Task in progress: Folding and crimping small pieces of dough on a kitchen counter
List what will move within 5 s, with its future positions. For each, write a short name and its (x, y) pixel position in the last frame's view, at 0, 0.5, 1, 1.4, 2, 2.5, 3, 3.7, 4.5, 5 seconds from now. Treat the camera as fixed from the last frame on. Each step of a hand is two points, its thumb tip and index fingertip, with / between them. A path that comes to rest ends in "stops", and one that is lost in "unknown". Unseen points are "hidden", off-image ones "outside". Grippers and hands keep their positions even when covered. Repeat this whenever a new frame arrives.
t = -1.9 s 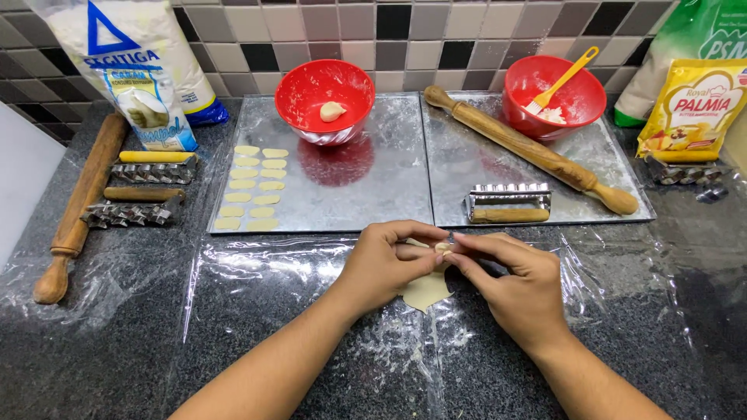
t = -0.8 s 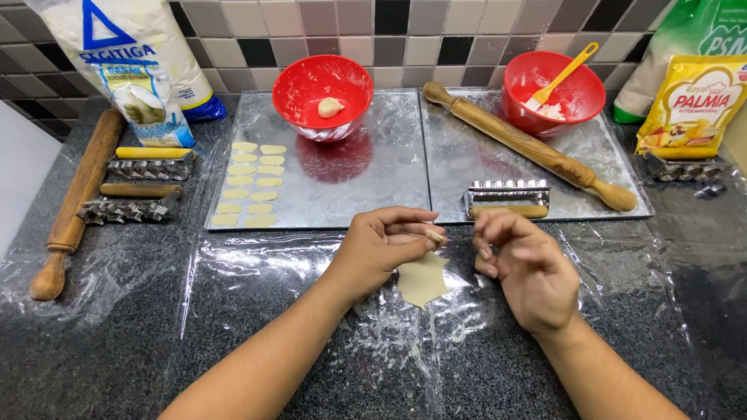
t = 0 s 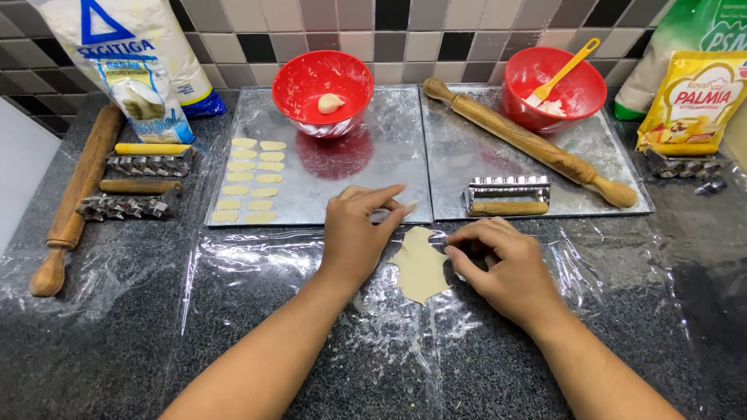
flat dough sheet: (420, 266) (420, 266) (420, 266) (422, 282) (423, 261) (439, 276) (437, 260) (445, 267) stops
metal dough cutter with wooden handle: (508, 197) (508, 197) (508, 197) (508, 197) (508, 197) (508, 197) (508, 197) (508, 196) (492, 243) (485, 269)
small oval dough piece: (418, 210) (399, 194) stops
left hand: (406, 210)/(406, 185) (411, 240)/(416, 196) (409, 236)/(407, 184) (449, 259)/(451, 220) (436, 261)/(431, 259) (433, 274)/(436, 254) (421, 246)/(429, 225) (438, 258)/(454, 235) (452, 280)/(460, 229) (452, 267)/(463, 246)
right hand: (447, 247)/(449, 242) (450, 245)/(448, 244) (446, 251)/(445, 238) (441, 266)/(436, 235) (471, 236)/(466, 240) (447, 276)/(450, 281) (458, 251)/(457, 250) (501, 213)/(494, 200) (488, 245)/(482, 239) (472, 262)/(472, 248)

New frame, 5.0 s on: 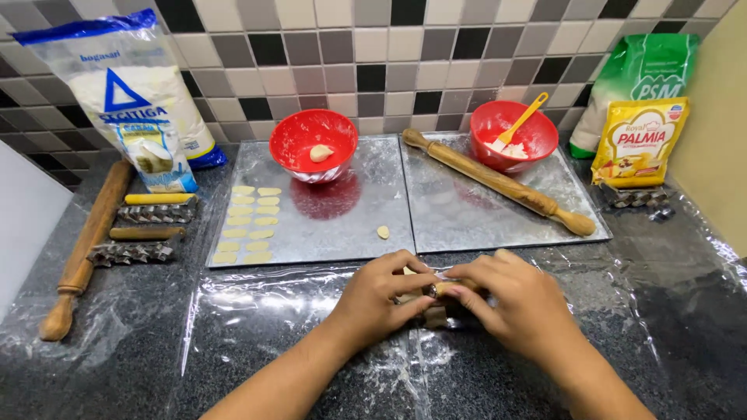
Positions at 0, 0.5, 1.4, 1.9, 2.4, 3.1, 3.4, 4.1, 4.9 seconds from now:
metal dough cutter with wooden handle: (461, 299) (467, 285) (472, 304) (469, 304) (464, 304) (469, 306) (465, 309) (481, 246) (478, 231)
left hand: (434, 299)/(442, 279) (434, 308)/(441, 274) (435, 324)/(442, 298) (433, 324)/(440, 298) (440, 325)/(446, 294) (442, 330)/(429, 303) (432, 290)/(433, 284) (404, 270)/(413, 256) (408, 276)/(414, 242)
right hand: (450, 293)/(451, 281) (459, 288)/(452, 270) (460, 309)/(457, 295) (453, 308)/(454, 288) (447, 306)/(453, 305) (448, 305)/(453, 306) (448, 307)/(456, 312) (478, 262)/(471, 242) (461, 258)/(455, 251)

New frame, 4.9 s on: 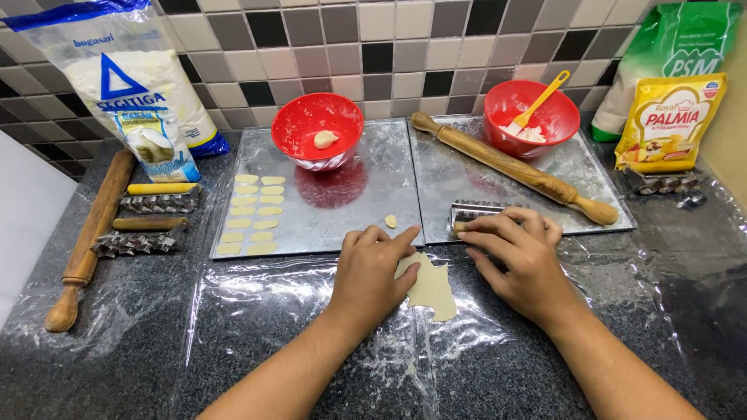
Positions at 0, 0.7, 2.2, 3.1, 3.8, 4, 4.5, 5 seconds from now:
flat dough sheet: (430, 286) (430, 286) (417, 278) (428, 269) (424, 260) (424, 260) (418, 270) (418, 262)
left hand: (413, 266)/(418, 231) (413, 268)/(425, 238) (441, 279)/(440, 242) (444, 315)/(437, 294) (431, 289)/(431, 282) (435, 289)/(432, 285) (447, 280)/(449, 269) (442, 272)/(443, 266)
right hand: (469, 247)/(462, 240) (468, 250)/(464, 246) (445, 293)/(441, 255) (457, 275)/(451, 243) (452, 282)/(447, 278) (456, 280)/(454, 278) (462, 276)/(456, 273) (458, 276)/(452, 271)

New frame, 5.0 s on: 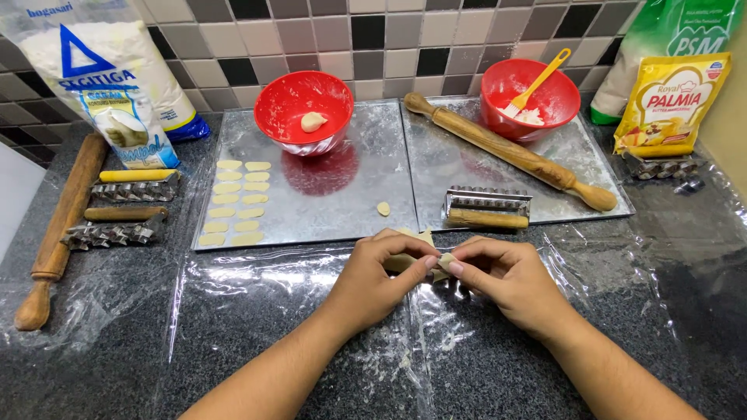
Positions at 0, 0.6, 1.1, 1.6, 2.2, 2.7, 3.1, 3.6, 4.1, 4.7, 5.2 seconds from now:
flat dough sheet: (411, 257) (413, 240) stops
metal dough cutter with wooden handle: (488, 208) (488, 208) (486, 206) (487, 204) (493, 273) (489, 299) (488, 303) (487, 304) (496, 312) (475, 299) (470, 301)
left hand: (435, 263)/(436, 256) (428, 288)/(443, 262) (432, 291)/(435, 280) (431, 285)/(435, 274) (428, 280)/(445, 227) (432, 306)/(463, 254) (431, 308)/(462, 255) (431, 307)/(462, 256) (422, 297)/(449, 249) (428, 264)/(437, 224) (428, 279)/(439, 239)
right hand: (451, 266)/(445, 261) (462, 263)/(456, 258) (479, 226)/(476, 214) (477, 225)/(470, 210) (485, 245)/(477, 217) (471, 265)/(459, 252) (471, 268)/(459, 255) (470, 270)/(456, 255) (478, 274)/(468, 257) (479, 288)/(454, 264) (466, 312)/(440, 296)

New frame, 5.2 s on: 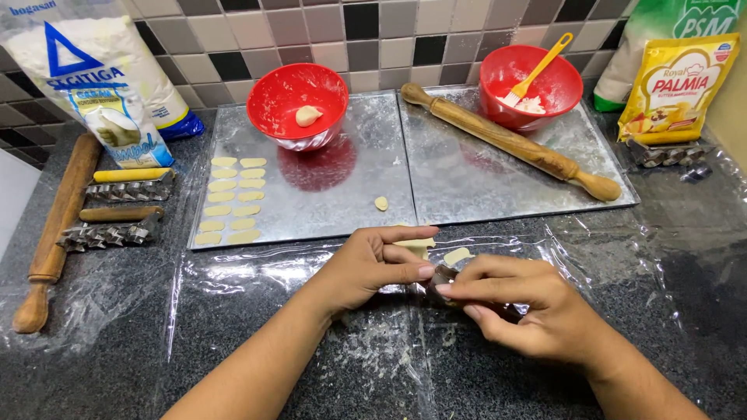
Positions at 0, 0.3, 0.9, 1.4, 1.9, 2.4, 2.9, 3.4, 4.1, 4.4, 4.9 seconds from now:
metal dough cutter with wooden handle: (469, 297) (465, 297) (468, 295) (468, 295) (509, 193) (491, 192) stops
left hand: (428, 275)/(438, 234) (427, 278)/(443, 237) (421, 285)/(450, 254) (421, 302)/(448, 255) (428, 275)/(440, 249) (425, 282)/(443, 275) (427, 278)/(444, 247) stops
right hand: (465, 308)/(439, 292) (463, 316)/(434, 301) (470, 305)/(439, 287) (477, 292)/(449, 270) (506, 220)/(470, 209) (470, 242)/(461, 236) (461, 289)/(454, 280) (480, 272)/(474, 264) (479, 283)/(472, 274) (480, 280)/(470, 266) (476, 277)/(466, 262)

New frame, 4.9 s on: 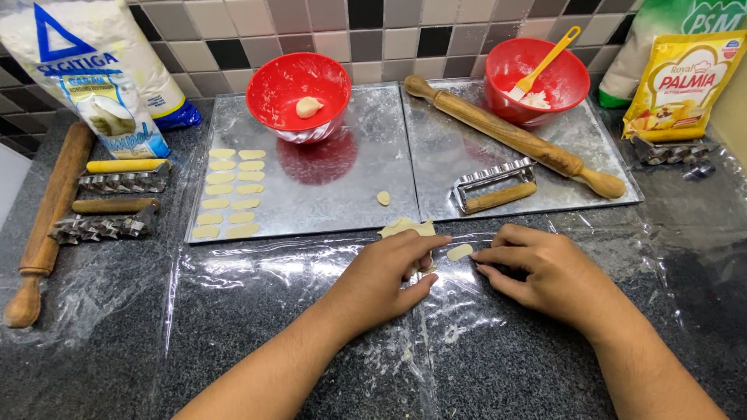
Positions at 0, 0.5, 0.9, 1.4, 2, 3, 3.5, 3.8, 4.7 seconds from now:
small oval dough piece: (383, 198) (383, 198) (383, 198) (383, 198) (383, 198) (383, 198) (383, 198) (390, 204) (413, 224)
left hand: (432, 278)/(452, 243) (431, 277)/(449, 241) (431, 278)/(447, 242) (428, 266)/(440, 225) (433, 265)/(444, 214) (423, 274)/(445, 218) (385, 229)/(395, 193) (388, 238)/(398, 194) (412, 232)/(407, 203)
right hand: (479, 273)/(470, 259) (480, 273)/(475, 266) (485, 272)/(481, 259) (490, 251)/(492, 247) (469, 258)/(465, 237) (459, 260)/(459, 261) (462, 252)/(461, 252) (459, 261)/(461, 262) (461, 253)/(456, 256)

